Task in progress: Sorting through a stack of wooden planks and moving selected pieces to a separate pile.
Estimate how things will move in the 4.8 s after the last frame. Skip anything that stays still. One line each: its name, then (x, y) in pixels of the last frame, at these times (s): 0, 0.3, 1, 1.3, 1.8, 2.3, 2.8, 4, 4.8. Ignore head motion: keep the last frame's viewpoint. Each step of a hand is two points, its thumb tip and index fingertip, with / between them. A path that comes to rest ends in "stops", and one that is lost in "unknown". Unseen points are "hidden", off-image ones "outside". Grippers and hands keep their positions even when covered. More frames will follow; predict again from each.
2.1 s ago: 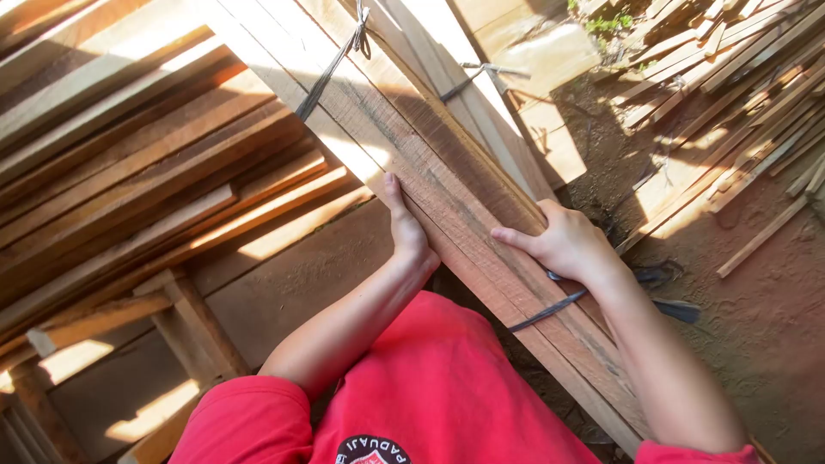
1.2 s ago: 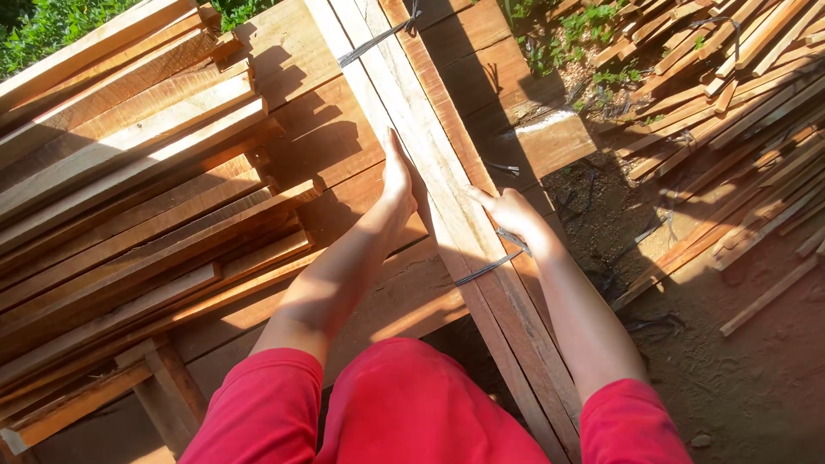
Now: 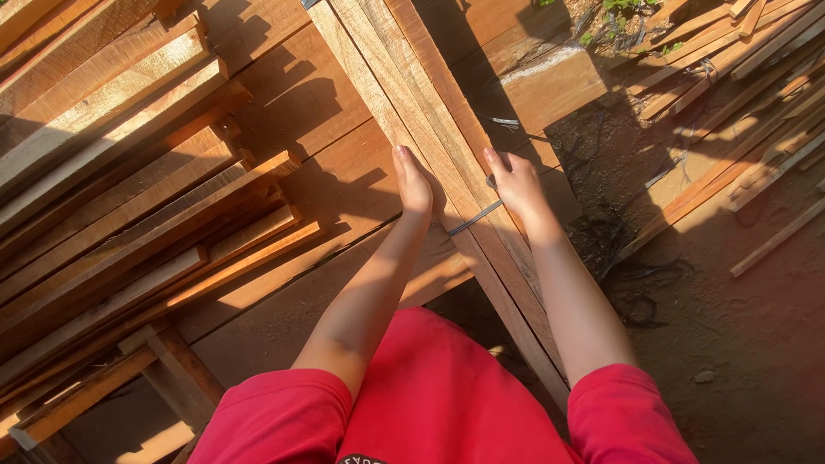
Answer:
tied bundle of wooden planks: (419, 110) (420, 116) (430, 130) (429, 122) (415, 126) (413, 132) (421, 139) (462, 176) (462, 176)
left hand: (400, 147)/(396, 147) (397, 190)/(400, 184) (429, 233)/(439, 239) (401, 202)/(405, 197) (365, 106)/(376, 123) (354, 133)/(374, 143) (441, 243)/(470, 248) (458, 233)/(482, 239) (288, 422)/(280, 402)
right hand: (484, 152)/(486, 160) (496, 220)/(507, 213) (500, 222)/(505, 230) (501, 162)/(508, 162) (432, 110)/(447, 123) (450, 113)/(455, 117) (528, 221)/(534, 232) (545, 238)/(562, 226) (313, 397)/(318, 374)

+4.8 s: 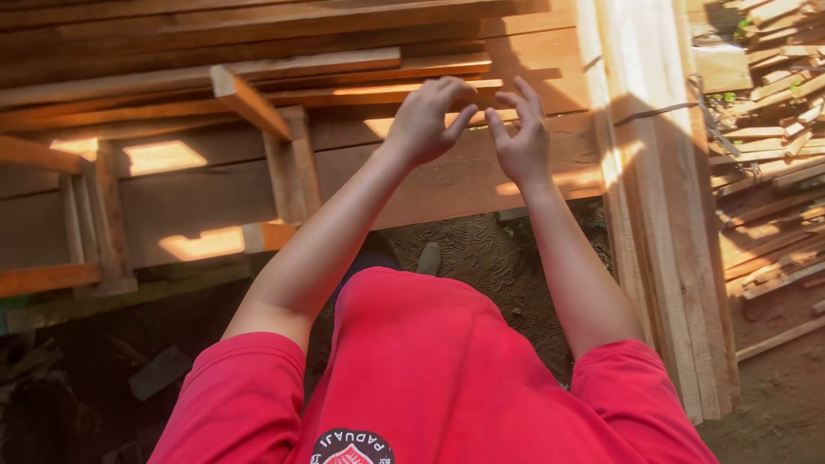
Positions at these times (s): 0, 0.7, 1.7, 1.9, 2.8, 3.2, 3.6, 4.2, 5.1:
long golden-brown wooden slat: (168, 36) (168, 36) (168, 36) (168, 36) (168, 36) (168, 36) (168, 36) (168, 36) (21, 15)
left hand: (473, 110)/(469, 95) outside outside outside outside outside outside (49, 17)/outside (7, 30)/outside
right hand: (487, 113)/(494, 101) (96, 46)/(95, 22) (150, 32)/(177, 35) (177, 53)/(190, 41) (184, 52)/(197, 47) (185, 54)/(203, 50) (180, 54)/(198, 48) outside outside

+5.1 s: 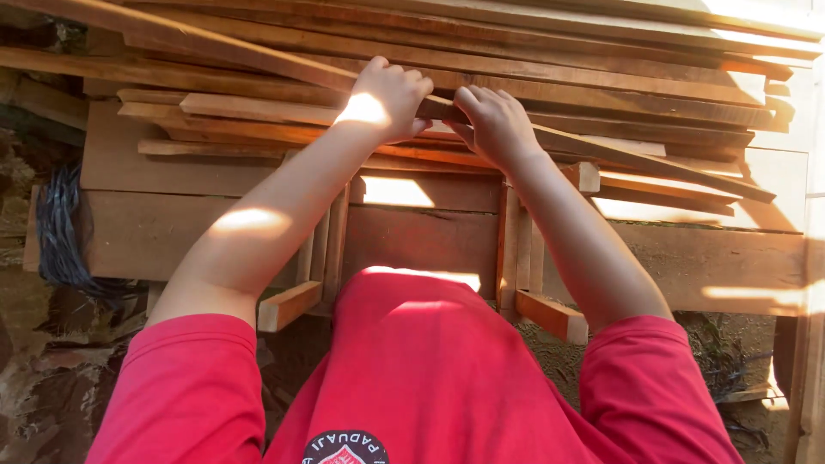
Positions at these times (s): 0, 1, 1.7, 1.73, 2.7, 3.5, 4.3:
long golden-brown wooden slat: (432, 107) (441, 207) (407, 223) (408, 224) (431, 295) (429, 304) (423, 305)
left hand: (427, 123)/(414, 93) (389, 231)/(389, 208) (389, 235)/(391, 218) (393, 237)/(391, 218) (396, 320)/(389, 300) (380, 323)/(376, 310) (383, 328)/(372, 306)
right hand: (448, 119)/(465, 107) (459, 234)/(467, 214) (442, 236)/(445, 220) (442, 237)/(445, 221) (429, 332)/(455, 329) (434, 332)/(455, 323) (436, 333)/(452, 322)

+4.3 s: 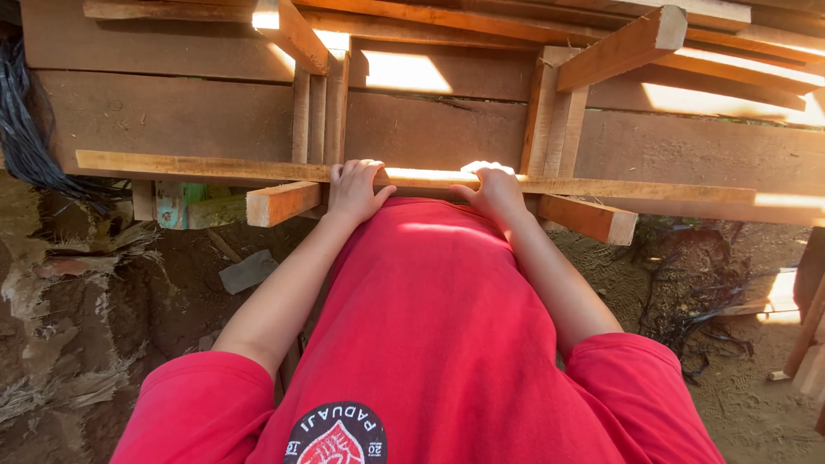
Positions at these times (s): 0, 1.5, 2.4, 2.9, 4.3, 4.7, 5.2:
short pale wooden slat: outside outside outside outside (431, 102) (435, 149) (428, 169)
left hand: (393, 189)/(381, 166) (397, 148)/(386, 140) outside outside (417, 114)/(418, 92) (434, 167)/(419, 137) (422, 191)/(413, 160)
right hand: (452, 191)/(470, 182) (450, 123)/(458, 124) outside outside (459, 103)/(471, 95) (455, 144)/(468, 144) (467, 179)/(469, 165)

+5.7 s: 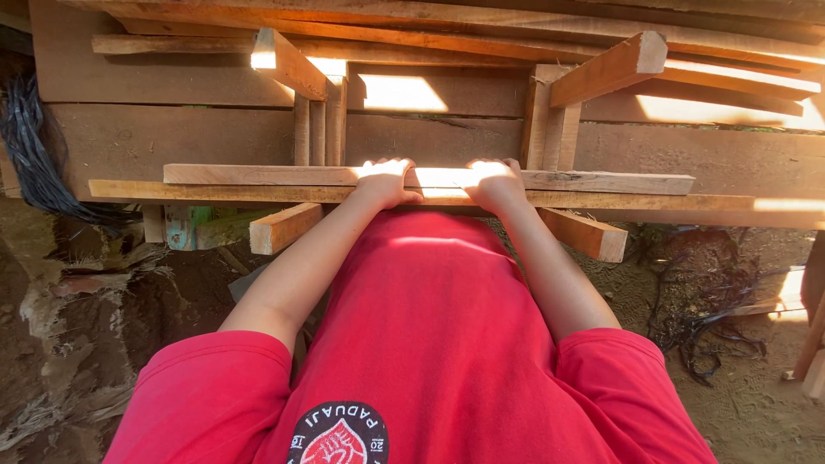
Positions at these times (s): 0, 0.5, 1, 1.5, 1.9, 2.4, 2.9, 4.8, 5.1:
long reddish-brown wooden slat: (441, 15) (441, 15) (441, 15) (441, 15) (441, 15) (441, 15) (441, 15) outside (445, 97)
left hand: (421, 200)/(412, 169) (416, 199)/(401, 152) (417, 199)/(403, 170) (418, 201)/(401, 176) (417, 199)/(402, 172) (417, 201)/(401, 174) (417, 203)/(407, 170) unknown
right hand: (464, 185)/(469, 172) (460, 181)/(468, 168) (452, 188)/(460, 173) (447, 179)/(468, 183) (442, 179)/(468, 184) (441, 180)/(468, 183) (448, 180)/(466, 186) outside (518, 108)/(538, 90)

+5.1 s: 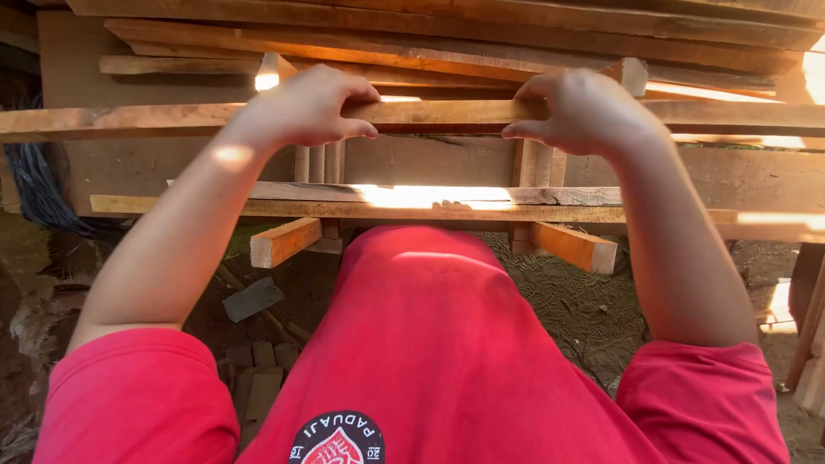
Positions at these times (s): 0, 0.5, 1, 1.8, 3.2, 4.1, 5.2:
long reddish-brown wooden slat: (438, 116) (433, 113) (444, 130) (443, 176) (450, 184) stops
left hand: (370, 133)/(372, 103) (386, 129)/(381, 124) (408, 151)/(390, 118) (407, 221)/(393, 155) (403, 227)/(401, 203) (408, 227)/(407, 205) (410, 226)/(408, 202)
right hand: (510, 130)/(529, 112) (488, 136)/(489, 113) (453, 141)/(467, 121) (470, 193)/(457, 164) (435, 185)/(446, 176) (429, 194)/(447, 187) (436, 192)/(445, 187)

